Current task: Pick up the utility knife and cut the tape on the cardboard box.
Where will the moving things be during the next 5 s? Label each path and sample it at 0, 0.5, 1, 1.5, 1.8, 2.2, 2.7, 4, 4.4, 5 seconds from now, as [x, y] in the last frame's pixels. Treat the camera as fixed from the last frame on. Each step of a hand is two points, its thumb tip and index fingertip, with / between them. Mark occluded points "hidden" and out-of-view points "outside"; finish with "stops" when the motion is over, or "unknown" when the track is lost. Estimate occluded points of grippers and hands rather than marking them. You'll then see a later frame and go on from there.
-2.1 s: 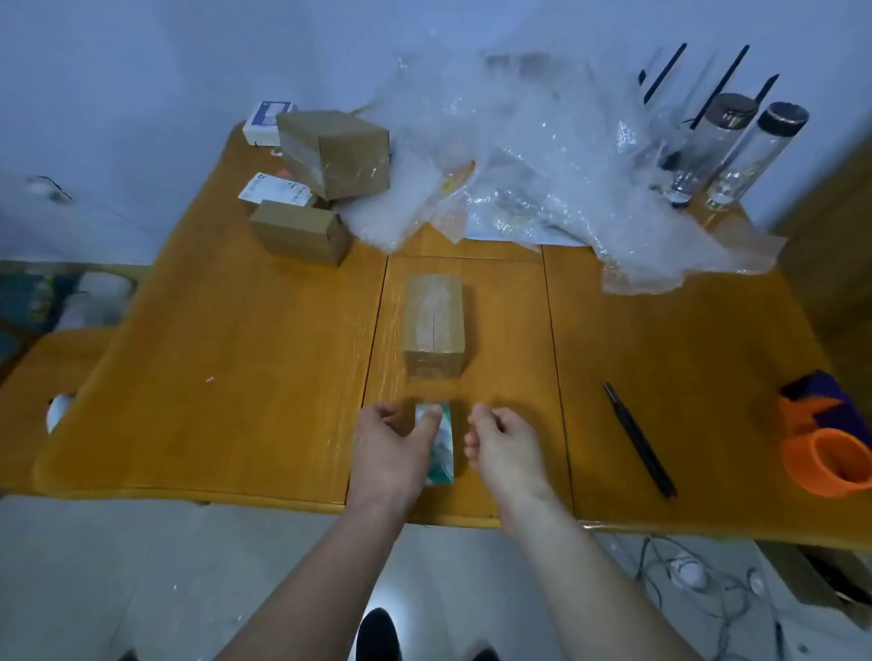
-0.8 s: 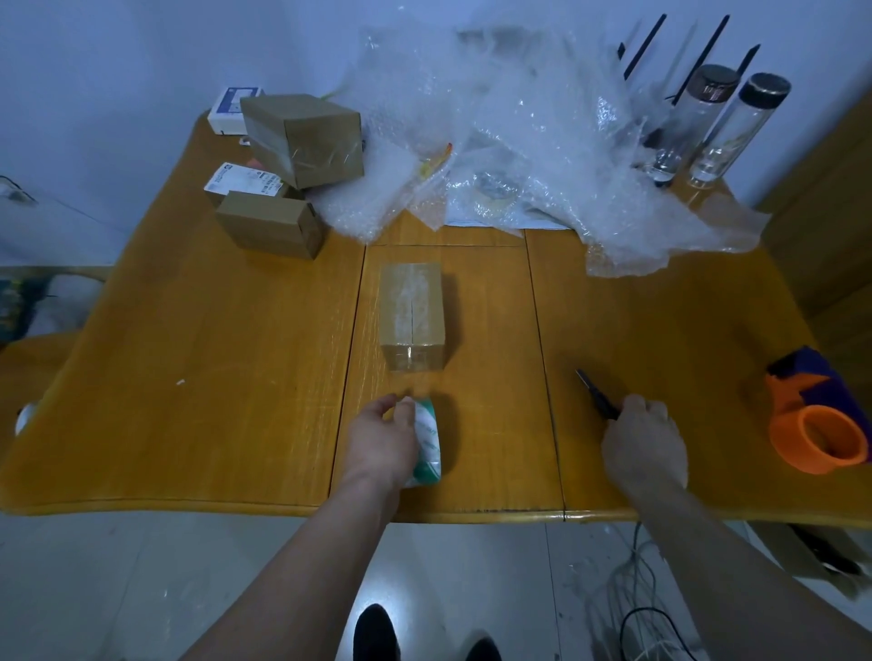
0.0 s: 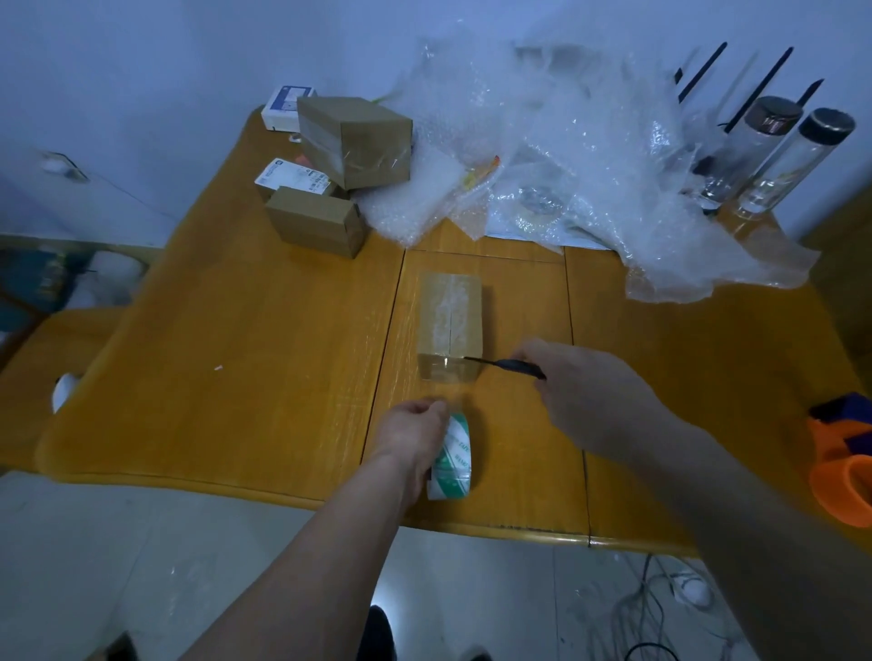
black utility knife: [538, 371] [489, 359] [486, 368] [487, 377] [487, 379] [506, 376] [534, 356] [484, 343] [482, 346] [491, 353]
clear tape roll with green and white core: [450, 457] [452, 460] [451, 460] [453, 458] [453, 458] [453, 460] [453, 465] [458, 480] stops
left hand: [448, 404]/[443, 406] [463, 407]/[451, 408] [452, 406]/[449, 411] [451, 401]/[452, 405] [450, 404]/[451, 406] [449, 403]/[454, 407] [447, 408]/[454, 411] [450, 421]/[465, 426] stops
right hand: [533, 372]/[513, 361] [486, 354]/[490, 366] [489, 372]/[475, 358] [502, 379]/[467, 337] [508, 376]/[468, 346] [511, 371]/[489, 366] [512, 357]/[515, 365] [446, 388]/[468, 333] [441, 375]/[470, 340] [464, 362]/[469, 336]

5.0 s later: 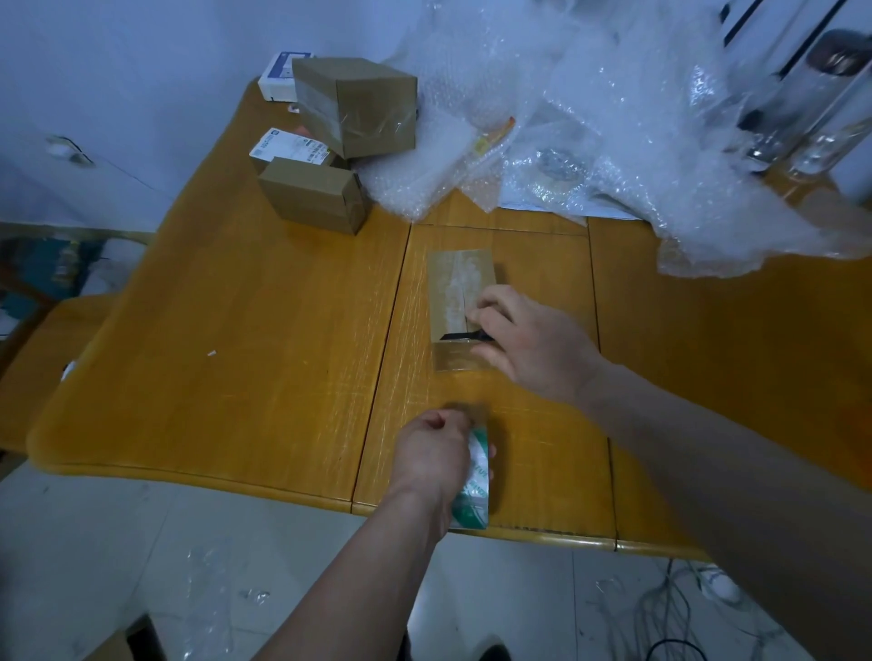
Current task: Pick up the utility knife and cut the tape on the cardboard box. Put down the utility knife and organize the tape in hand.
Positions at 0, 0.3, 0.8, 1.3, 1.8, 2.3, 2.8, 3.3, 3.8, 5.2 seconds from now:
black utility knife: [507, 335] [503, 354] [498, 350] [505, 355] [532, 358] [703, 442] [700, 470] stops
clear tape roll with green and white core: [470, 477] [467, 476] [467, 476] [470, 477] [468, 479] [475, 468] [480, 451] [562, 431] [574, 348] [623, 405]
left hand: [464, 414]/[475, 421] [460, 415]/[476, 423] [457, 414]/[475, 423] [462, 415]/[480, 423] [460, 414]/[476, 423] [468, 402]/[480, 412] [475, 382]/[492, 389] [562, 315]/[584, 363] [606, 285]/[596, 267] [652, 280]/[681, 298]
right hand: [475, 346]/[482, 317] [480, 371]/[482, 313] [459, 364]/[484, 330] [486, 362]/[482, 320] [481, 372]/[509, 308] [696, 436]/[706, 437] [690, 404]/[714, 401] [537, 302]/[528, 314] [564, 195]/[533, 195] [635, 249]/[603, 247]

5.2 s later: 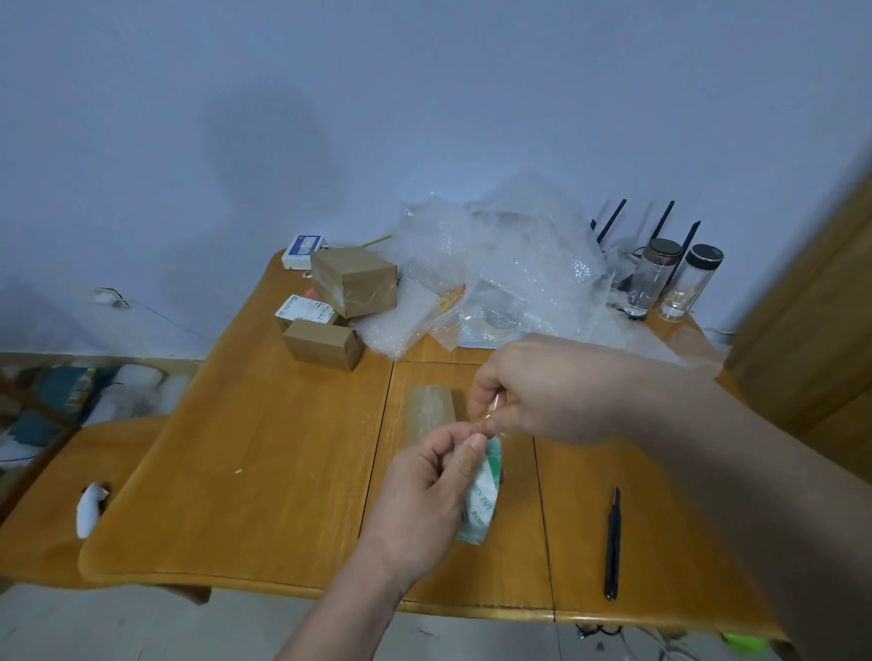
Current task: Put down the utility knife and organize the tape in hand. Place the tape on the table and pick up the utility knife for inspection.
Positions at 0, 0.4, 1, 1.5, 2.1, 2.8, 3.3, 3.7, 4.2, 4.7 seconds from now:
black utility knife: [613, 542] [613, 542] [613, 542] [613, 542] [613, 542] [613, 542] [613, 542] [615, 544] [614, 542] [595, 534]
clear tape roll with green and white core: [478, 488] [481, 492] [492, 482] [489, 477] [537, 469] [688, 515] [704, 528] [704, 533] [702, 533] [686, 532]
left hand: [483, 435]/[502, 439] [491, 441]/[506, 432] [493, 467]/[445, 406] [485, 477]/[451, 410] [522, 466]/[505, 410] [659, 485]/[617, 468] [620, 528]/[591, 517] [627, 563]/[594, 545] [629, 566]/[606, 549] [613, 556]/[592, 536]
right hand: [476, 422]/[470, 417] [481, 420]/[480, 421] [483, 436]/[484, 428] [482, 430]/[494, 409] [522, 442]/[534, 400] [682, 537]/[678, 524] [698, 568]/[686, 558] [700, 565]/[689, 555] [699, 567]/[690, 551] [685, 572]/[674, 554]

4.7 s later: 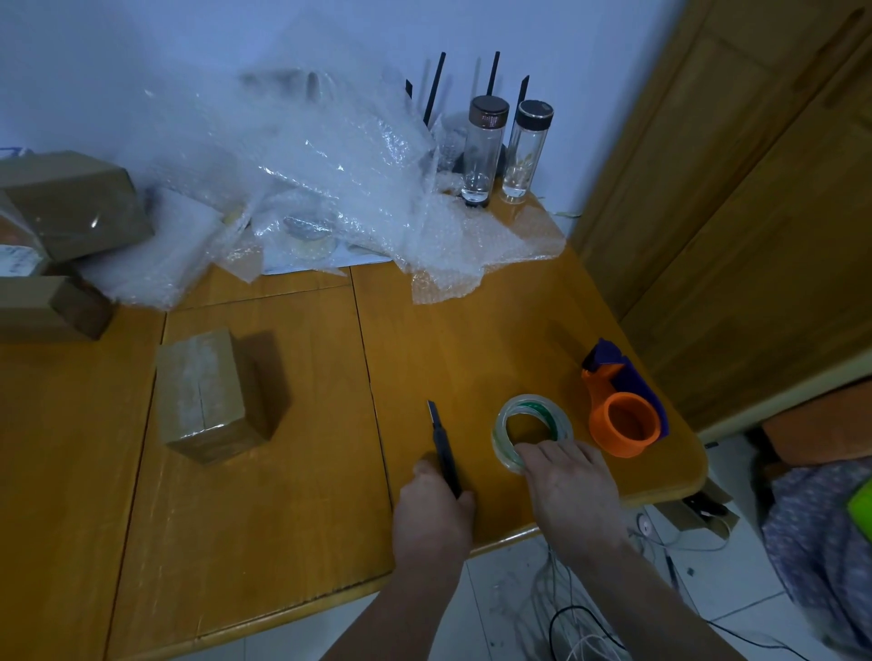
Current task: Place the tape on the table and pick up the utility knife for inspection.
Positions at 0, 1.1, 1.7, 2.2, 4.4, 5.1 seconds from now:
black utility knife: [447, 461] [416, 395] [399, 194] [372, 202] hidden hidden
left hand: [463, 484]/[441, 467] [441, 433]/[415, 427] [393, 275]/[421, 259] [367, 283]/[403, 264] unknown
right hand: [538, 474]/[527, 458] [410, 377]/[402, 408] [388, 82]/[347, 135] [360, 138]/[309, 144] unknown

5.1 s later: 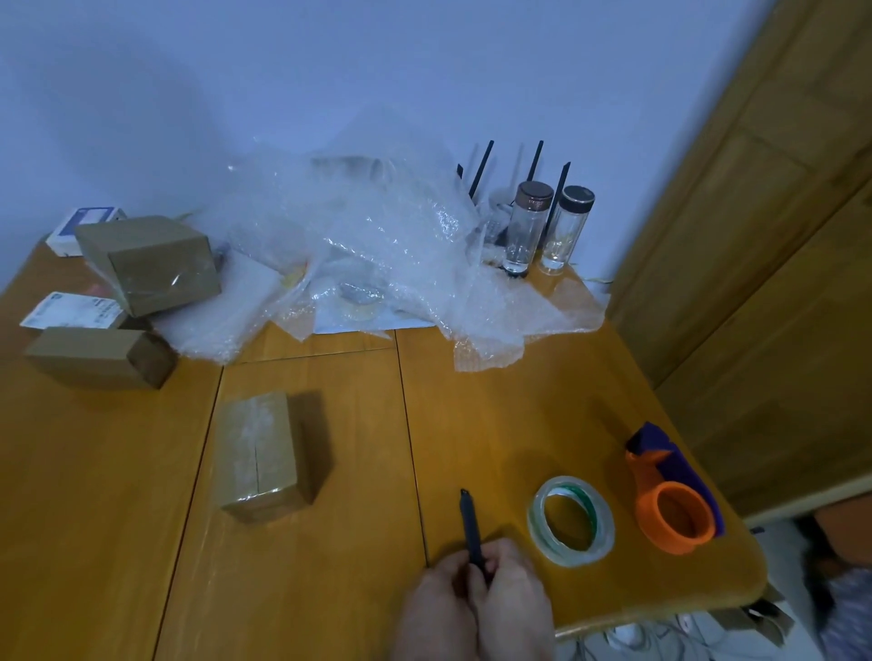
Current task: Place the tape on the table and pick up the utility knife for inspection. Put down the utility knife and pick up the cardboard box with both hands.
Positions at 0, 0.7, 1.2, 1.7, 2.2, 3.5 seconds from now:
small taped cardboard box: [262, 457] [262, 457] [262, 457] [262, 457] [260, 455] [292, 517]

